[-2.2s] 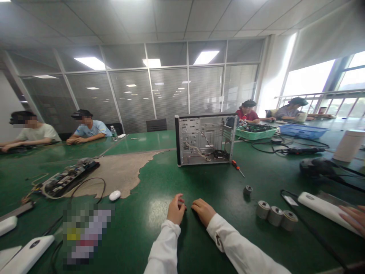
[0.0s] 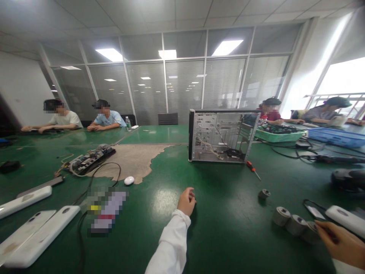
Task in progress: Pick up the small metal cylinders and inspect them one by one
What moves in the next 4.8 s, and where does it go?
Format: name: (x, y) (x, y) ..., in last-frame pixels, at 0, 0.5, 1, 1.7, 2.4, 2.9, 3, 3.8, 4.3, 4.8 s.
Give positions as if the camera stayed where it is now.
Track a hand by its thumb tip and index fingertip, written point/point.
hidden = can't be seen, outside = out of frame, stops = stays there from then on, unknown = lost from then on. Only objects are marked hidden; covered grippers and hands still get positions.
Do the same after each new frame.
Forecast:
metal cylinder: (281, 216) (281, 216) (245, 209) (199, 199) (193, 192) (193, 192) (194, 193) (198, 188) (190, 184) (192, 187)
left hand: (193, 199)/(194, 190) (193, 199)/(195, 190) (192, 199)/(194, 191) (192, 193)/(193, 188) (195, 198)/(193, 188) (191, 188)/(187, 188) (192, 189)/(188, 189) (193, 189)/(198, 193) (183, 185)/(196, 189) (188, 189)/(193, 187)

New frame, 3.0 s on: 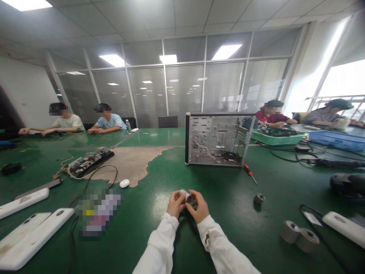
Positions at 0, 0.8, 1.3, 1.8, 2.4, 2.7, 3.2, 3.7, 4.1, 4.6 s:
metal cylinder: (186, 197) (189, 192) (182, 188) (183, 191) (186, 192) (188, 195) (188, 198) (188, 199) stops
left hand: (184, 193)/(182, 193) (186, 194)/(191, 198) (175, 190)/(188, 193) (180, 194)/(185, 191) (189, 203)/(181, 185) (187, 207)/(189, 190) (186, 210)/(187, 191) (192, 206)/(191, 196) stops
right hand: (189, 204)/(190, 192) (192, 200)/(194, 190) (193, 200)/(193, 190) (193, 199)/(193, 191) (197, 195)/(196, 191) (192, 201)/(193, 192) (192, 204)/(191, 194) (192, 199)/(190, 196) (194, 199)/(191, 199) (197, 195)/(195, 195)

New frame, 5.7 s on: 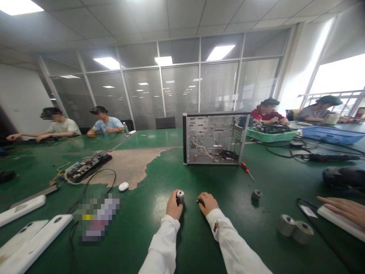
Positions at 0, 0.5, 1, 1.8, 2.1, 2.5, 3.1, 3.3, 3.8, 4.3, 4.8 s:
metal cylinder: (180, 197) (180, 197) (180, 196) (193, 205) (214, 210) (263, 209) (272, 214) stops
right hand: (202, 204)/(198, 201) (202, 204)/(198, 201) (201, 205)/(198, 201) (195, 212)/(191, 201) (216, 217)/(213, 207) (263, 207)/(264, 205) (200, 207)/(192, 203) (204, 206)/(199, 208) (280, 206)/(280, 205) (277, 207)/(276, 207) (288, 224)/(283, 210)

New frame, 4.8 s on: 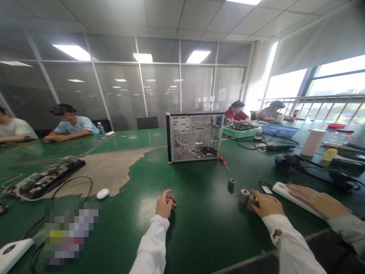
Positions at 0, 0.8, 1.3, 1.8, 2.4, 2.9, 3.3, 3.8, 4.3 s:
metal cylinder: (253, 202) (244, 205) (181, 196) (175, 191) (174, 190) (177, 190) (177, 190) (173, 190) (172, 188)
left hand: (171, 201)/(172, 191) (171, 202)/(172, 191) (171, 202)/(171, 191) (175, 197)/(176, 187) (173, 190)/(169, 185) (178, 192)/(174, 190) (175, 190)/(178, 193) (167, 187)/(178, 193) (168, 188)/(175, 187)
right hand: (255, 203)/(251, 193) (244, 210)/(242, 204) (184, 204)/(183, 191) (180, 198)/(176, 189) (178, 198)/(177, 186) (180, 195)/(179, 187) (180, 197)/(179, 186) (181, 194)/(179, 188) (184, 188)/(183, 186)

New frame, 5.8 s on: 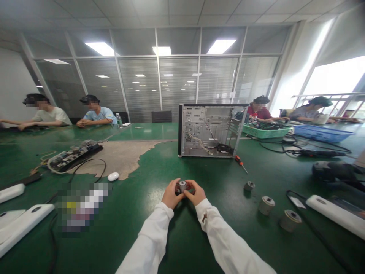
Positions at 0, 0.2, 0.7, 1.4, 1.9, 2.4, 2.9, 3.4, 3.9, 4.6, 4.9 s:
metal cylinder: (182, 186) (183, 187) (183, 189) (184, 189) (177, 185) (178, 186) (178, 186) (185, 189) (224, 211) (264, 214) (264, 214)
left hand: (185, 195)/(183, 180) (186, 195)/(185, 184) (186, 195)/(187, 187) (186, 196)/(187, 187) (179, 190)/(178, 182) (175, 193)/(178, 181) (172, 192)/(176, 182) (176, 192)/(179, 182) stops
right hand: (186, 191)/(185, 182) (186, 190)/(185, 183) (187, 186)/(185, 185) (191, 183)/(189, 183) (195, 190)/(193, 191) (203, 183)/(200, 180) (202, 178)/(201, 182) (185, 196)/(185, 183) (220, 211)/(219, 200) (211, 208)/(203, 195) (196, 194)/(190, 193)

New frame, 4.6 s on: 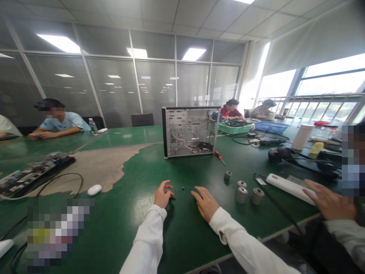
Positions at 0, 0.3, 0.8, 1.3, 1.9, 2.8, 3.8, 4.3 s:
metal cylinder: (241, 196) (241, 196) (241, 196) (241, 196) (239, 194) (167, 188) (169, 186) (172, 184)
left hand: (169, 193)/(170, 182) (168, 193)/(170, 182) (170, 193)/(171, 182) (169, 192)/(170, 182) (169, 193)/(170, 182) (171, 191)/(171, 180) (171, 187)/(166, 181) (173, 185)/(170, 183)
right hand: (200, 201)/(192, 190) (186, 192)/(180, 192) (243, 190)/(242, 186) (244, 190)/(244, 189) (237, 194)/(237, 188) (176, 192)/(175, 181) (174, 195)/(172, 183) (174, 189)/(175, 181)

